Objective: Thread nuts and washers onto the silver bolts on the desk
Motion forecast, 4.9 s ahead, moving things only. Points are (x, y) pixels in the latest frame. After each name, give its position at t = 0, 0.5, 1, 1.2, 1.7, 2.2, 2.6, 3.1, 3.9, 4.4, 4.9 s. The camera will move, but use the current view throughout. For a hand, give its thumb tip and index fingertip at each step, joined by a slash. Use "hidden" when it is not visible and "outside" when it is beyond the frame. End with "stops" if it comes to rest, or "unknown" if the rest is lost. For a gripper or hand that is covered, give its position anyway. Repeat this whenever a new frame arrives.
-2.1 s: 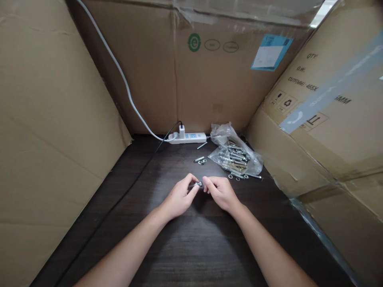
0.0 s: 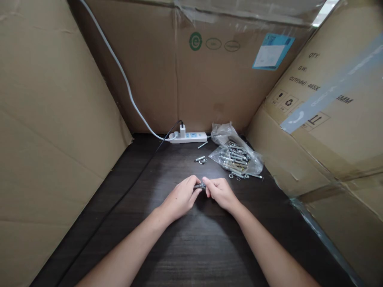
silver bolt with nut: (199, 187) (197, 186) (199, 186) (195, 184) (195, 182) (241, 142) hidden hidden hidden hidden hidden
thin silver bolt: (203, 144) (203, 144) (203, 144) (203, 144) (203, 144) (203, 144) (203, 144) (199, 146) (202, 176) (200, 181) (192, 181)
silver bolt sleeve: (200, 158) (200, 158) (200, 158) (200, 158) (200, 158) (200, 158) (200, 158) (200, 158) (193, 174) (196, 181) (192, 182)
left hand: (200, 189)/(202, 188) (200, 189)/(202, 189) (200, 189)/(202, 188) (197, 187)/(200, 186) (196, 187)/(200, 182) (194, 188)/(198, 178) (191, 184)/(195, 180) (192, 168)/(193, 164) (189, 177)/(192, 177) (198, 183)/(202, 182) (190, 175)/(190, 177)
right hand: (204, 179)/(206, 196) (200, 182)/(202, 194) (203, 177)/(205, 194) (199, 182)/(201, 188) (196, 179)/(199, 193) (239, 144)/(238, 143) (228, 146)/(226, 146) (203, 146)/(201, 146) (207, 178)/(202, 176) (202, 182)/(195, 184) (201, 183)/(194, 183)

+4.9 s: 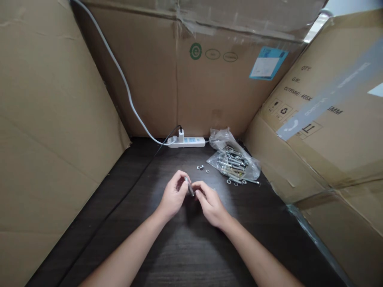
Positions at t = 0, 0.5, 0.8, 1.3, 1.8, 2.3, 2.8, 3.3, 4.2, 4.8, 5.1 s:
thin silver bolt: (190, 187) (177, 174) (177, 176) (177, 175) (178, 176) (177, 176) (183, 181) stops
flat silver washer: (199, 167) (199, 167) (199, 167) (199, 167) (199, 167) (196, 172) (188, 179) hidden hidden hidden hidden
small silver lock washer: (208, 171) hidden hidden hidden hidden hidden hidden (206, 172) (200, 174) (188, 178) hidden
left hand: (189, 180)/(188, 182) (183, 174)/(180, 177) (184, 175)/(181, 178) (184, 175)/(181, 178) (184, 176)/(181, 179) (184, 176)/(181, 179) (187, 181)/(186, 184) (188, 180)/(188, 183) (189, 182)/(190, 185) (187, 180)/(189, 184) (188, 179)/(190, 181)
right hand: (199, 189)/(193, 188) (200, 169)/(197, 166) (199, 169)/(197, 168) (201, 168)/(199, 168) (201, 162)/(199, 164) (196, 172)/(197, 172) (188, 175)/(190, 183) (211, 173)/(210, 173) (200, 174)/(200, 175) (188, 177)/(190, 181) (194, 165)/(192, 170)

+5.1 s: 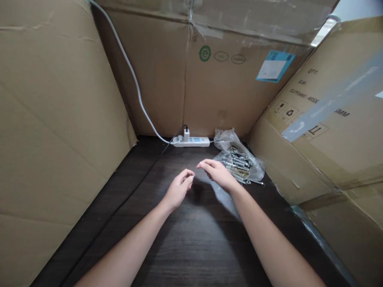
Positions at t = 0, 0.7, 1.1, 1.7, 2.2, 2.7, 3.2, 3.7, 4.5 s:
thin silver bolt: (191, 178) (194, 178) (192, 179) (198, 182) (201, 186) stops
silver hex nut: hidden (196, 176) (195, 177) (201, 182) (205, 185) (203, 184) stops
left hand: (194, 177)/(196, 179) (194, 181)/(196, 181) (195, 181)/(196, 176) (200, 184)/(201, 184) (203, 188)/(204, 187) (202, 187)/(203, 186) (202, 188)/(204, 186) (201, 190)/(204, 180) (201, 191)/(206, 178)
right hand: (200, 164)/(198, 169) (197, 164)/(193, 167) (196, 161)/(186, 164) (206, 186)/(198, 180) (209, 183)/(207, 190) (208, 185)/(206, 189) (206, 185)/(205, 188) (207, 184)/(207, 191) (206, 186)/(205, 188)

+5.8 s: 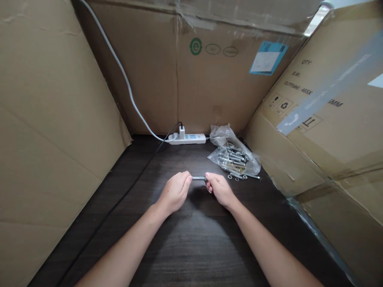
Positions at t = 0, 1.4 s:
thin silver bolt: (199, 178) (238, 145)
left hand: (192, 177)/(191, 186) (199, 187)/(198, 190)
right hand: (206, 173)/(209, 187) (237, 145)/(235, 143)

